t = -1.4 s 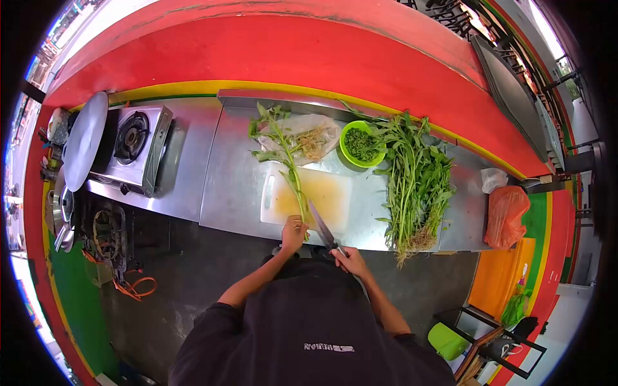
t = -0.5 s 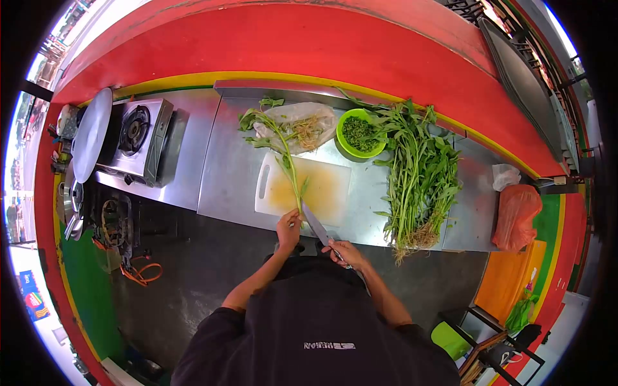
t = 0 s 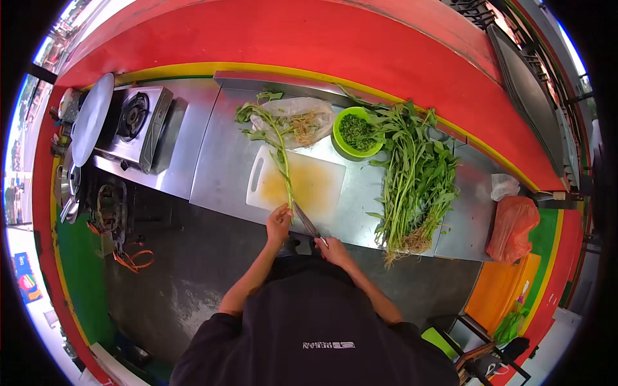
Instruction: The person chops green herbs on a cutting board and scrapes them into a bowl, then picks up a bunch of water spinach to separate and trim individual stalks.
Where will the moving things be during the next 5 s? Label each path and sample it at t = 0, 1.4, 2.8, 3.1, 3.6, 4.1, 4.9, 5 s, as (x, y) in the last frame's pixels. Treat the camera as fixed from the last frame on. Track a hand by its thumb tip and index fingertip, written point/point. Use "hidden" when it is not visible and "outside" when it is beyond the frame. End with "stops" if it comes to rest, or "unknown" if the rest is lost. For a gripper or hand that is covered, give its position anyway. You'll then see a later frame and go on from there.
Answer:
kitchen knife: (309, 225) (301, 231) (295, 223) (295, 223) (295, 221) (297, 223) stops
water spinach stalk: (284, 156) (282, 165) (281, 167) (280, 166) (280, 166) (280, 167) (274, 171) (272, 173)
left hand: (290, 209)/(288, 202) (296, 220)/(291, 218) (292, 231)/(285, 229) (291, 231)/(284, 229) (291, 231)/(284, 229) (293, 231)/(286, 229) (279, 230)/(285, 228) (275, 231)/(283, 230)
right hand: (315, 236)/(318, 245) (311, 240)/(309, 252) (303, 239)/(304, 250) (303, 237)/(303, 250) (304, 237)/(305, 249) (303, 238)/(306, 249) (306, 240)/(307, 251) (308, 241)/(308, 252)

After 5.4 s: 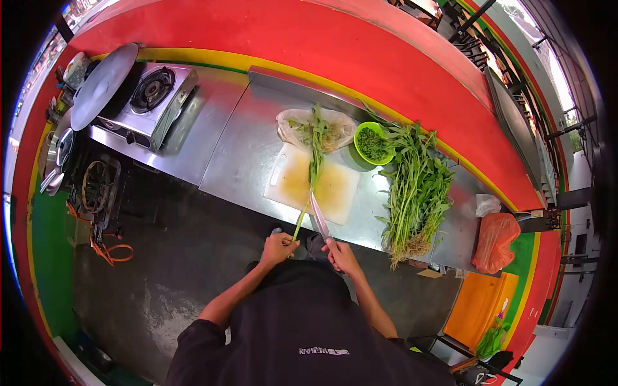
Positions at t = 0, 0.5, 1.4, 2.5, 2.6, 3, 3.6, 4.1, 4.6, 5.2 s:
kitchen knife: (321, 220) (321, 221) (318, 217) (317, 212) (317, 211) (319, 213) (321, 212) (317, 208) stops
left hand: (298, 240)/(293, 241) (304, 238)/(296, 239) (311, 229)/(303, 231) (316, 224)/(307, 225) (315, 224)/(306, 225) (314, 229)/(306, 231) (305, 236)/(308, 238) (307, 235)/(312, 238) (307, 237)/(311, 241) (304, 239)/(308, 244)

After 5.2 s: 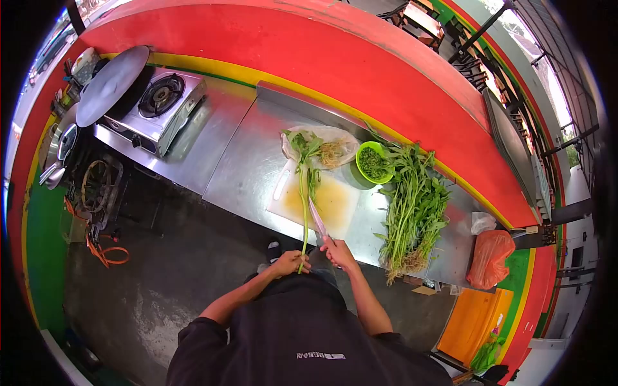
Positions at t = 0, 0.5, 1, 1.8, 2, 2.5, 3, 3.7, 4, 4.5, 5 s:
water spinach stalk: (305, 199) (309, 201) (307, 203) (308, 205) (307, 206) (305, 204) (306, 218) (308, 219) (308, 223) (297, 221) (301, 218)
left hand: (304, 253)/(308, 258) (310, 261)/(303, 263) (305, 263)/(297, 266) (303, 266)/(297, 268) (301, 265)/(296, 268) (298, 267)/(298, 270) (304, 273)/(310, 269) (307, 279)/(311, 276) (307, 282)/(313, 279) (295, 282)/(296, 281) (294, 283)/(293, 283)

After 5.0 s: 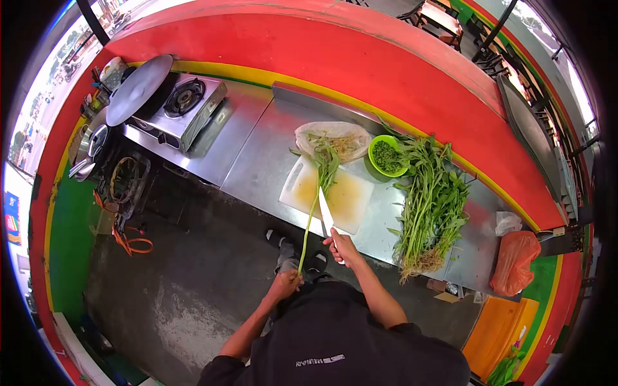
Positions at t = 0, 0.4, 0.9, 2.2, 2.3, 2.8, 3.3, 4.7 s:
left hand: (301, 274)/(300, 274) (301, 275)/(302, 274) (296, 275)/(303, 276) (292, 278)/(298, 277) (291, 278)/(295, 277) (288, 274)/(290, 269) (282, 272)/(280, 265) (277, 278)/(275, 273)

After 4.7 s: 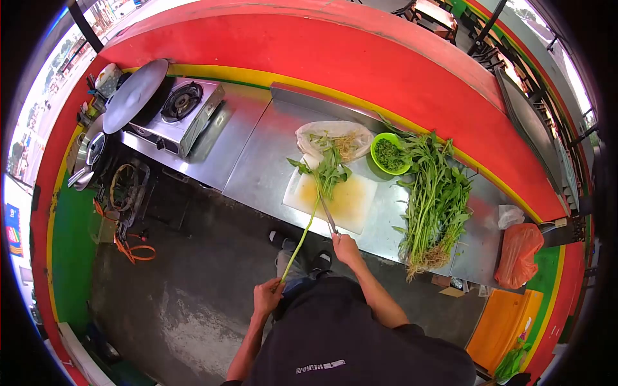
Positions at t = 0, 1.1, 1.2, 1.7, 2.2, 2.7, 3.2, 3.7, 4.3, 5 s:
water spinach stalk: (313, 216) (308, 223) (304, 223) (295, 238) (297, 237) (306, 238) (308, 238) (303, 244) (297, 250) (308, 253)
left hand: (284, 281)/(282, 277) (278, 282)/(276, 280) (279, 283)/(275, 281) (287, 281)/(285, 273) (290, 281)/(289, 276) (300, 285)/(296, 281) (300, 285)/(296, 281) (293, 286)/(292, 280) (290, 288)/(289, 284) (292, 295)/(292, 291)

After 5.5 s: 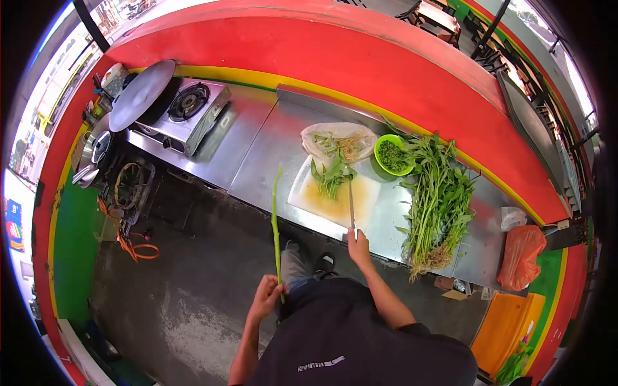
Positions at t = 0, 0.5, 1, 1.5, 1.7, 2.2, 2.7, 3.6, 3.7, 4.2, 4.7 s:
kitchen knife: (352, 209) (359, 203) (371, 214) (337, 192) (344, 189) (375, 200) (405, 199) (381, 205) (383, 203) (383, 200) hidden
water spinach stalk: (275, 232) (312, 159) (332, 156) (320, 161) (316, 161) (349, 173) (363, 172) (365, 195) (366, 194) (373, 191) (376, 187)
cut water spinach leaves: (333, 177) (333, 177) (333, 171) (320, 175) (316, 180) stops
left hand: (281, 283)/(280, 280) (328, 192)/(311, 187) (327, 184)/(319, 181) (307, 191)/(301, 184) (305, 192)/(299, 184) (341, 197)/(341, 191) (372, 204)/(375, 196) (367, 194)/(377, 186) (363, 190)/(373, 182) (370, 189)/(380, 186) (372, 184)/(383, 180)
right hand: (351, 226)/(351, 231) (354, 220)/(352, 226) (365, 225)/(359, 231) (334, 206)/(332, 215) (342, 204)/(339, 213) (358, 227)/(357, 230) (377, 223)/(375, 225) (387, 252)/(366, 247) (389, 252)/(368, 247) (388, 249)/(372, 244) unknown

